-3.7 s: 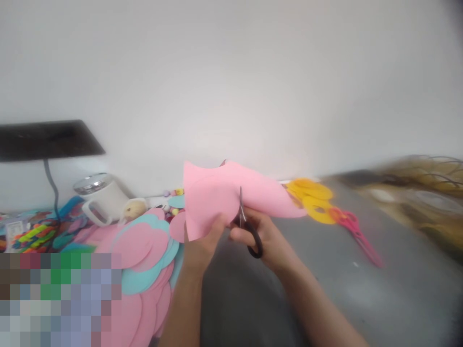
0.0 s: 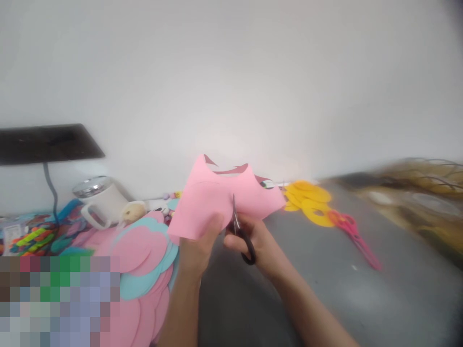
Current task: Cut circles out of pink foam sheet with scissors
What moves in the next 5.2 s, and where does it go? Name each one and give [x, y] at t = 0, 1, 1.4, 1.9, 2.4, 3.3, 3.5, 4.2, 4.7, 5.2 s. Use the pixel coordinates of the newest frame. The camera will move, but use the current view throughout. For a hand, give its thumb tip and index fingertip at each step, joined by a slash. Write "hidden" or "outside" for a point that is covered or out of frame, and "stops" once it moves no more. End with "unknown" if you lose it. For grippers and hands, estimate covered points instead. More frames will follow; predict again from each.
pink foam sheet: [217, 200] [213, 201] [214, 201] [214, 202] [213, 202] [212, 202] [212, 202] [209, 203] stops
left hand: [218, 215]/[210, 209] [213, 214]/[203, 205] [217, 216]/[203, 204] [218, 215]/[206, 202] [216, 213]/[202, 199] [219, 215]/[201, 199] [219, 215]/[200, 196] [216, 217]/[197, 196] [214, 214]/[202, 205] [217, 214]/[197, 196]

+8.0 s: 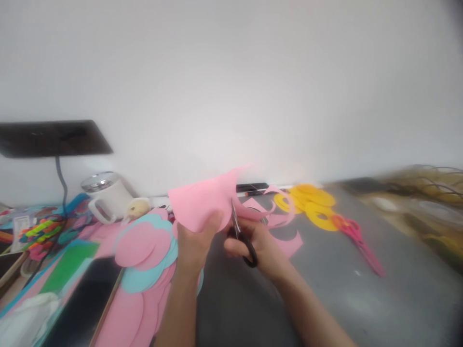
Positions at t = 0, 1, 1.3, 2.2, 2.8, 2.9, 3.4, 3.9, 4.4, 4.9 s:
left hand: [220, 210]/[209, 202] [222, 214]/[209, 198] [221, 213]/[211, 205] [218, 207]/[212, 213] [221, 206]/[214, 213] [222, 207]/[215, 213] [222, 207]/[213, 212] [222, 209]/[209, 210] [226, 214]/[217, 223] [225, 214]/[216, 215]
right hand: [221, 243]/[230, 239] [223, 245]/[228, 235] [223, 243]/[230, 237] [220, 245]/[230, 240] [222, 242]/[230, 239] [222, 242]/[233, 241] [221, 242]/[229, 239] [223, 243]/[227, 236] [227, 240]/[234, 238] [226, 241]/[239, 241]

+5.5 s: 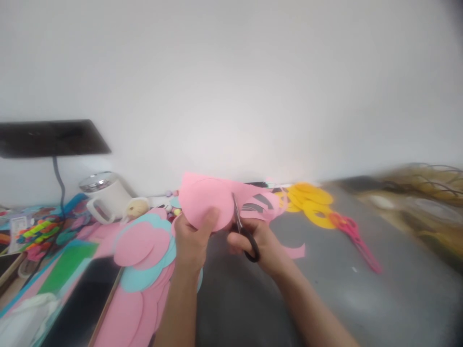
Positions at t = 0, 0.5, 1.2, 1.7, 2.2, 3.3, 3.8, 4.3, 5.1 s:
left hand: [219, 210]/[211, 218] [226, 219]/[215, 218] [224, 217]/[213, 218] [220, 212]/[208, 222] [225, 215]/[214, 221] [218, 207]/[215, 225] [226, 212]/[218, 234] [225, 211]/[219, 233] [223, 209]/[215, 234]
right hand: [225, 239]/[234, 243] [222, 237]/[240, 239] [223, 238]/[236, 241] [226, 237]/[233, 240] [222, 236]/[237, 243] [224, 236]/[227, 230] unknown

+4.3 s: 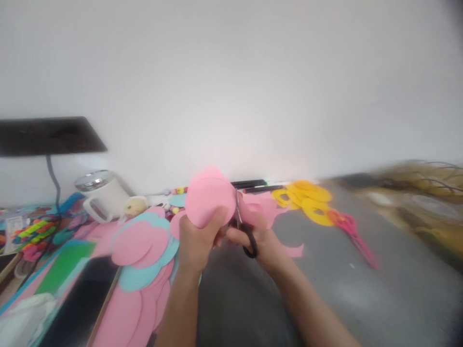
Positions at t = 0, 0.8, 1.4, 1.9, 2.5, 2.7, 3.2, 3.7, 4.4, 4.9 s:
right hand: [224, 231]/[226, 231] [223, 235]/[232, 231] [226, 231]/[236, 232] [228, 235]/[235, 236] [222, 233]/[227, 222] [225, 231]/[225, 220] [224, 234]/[229, 224] stops

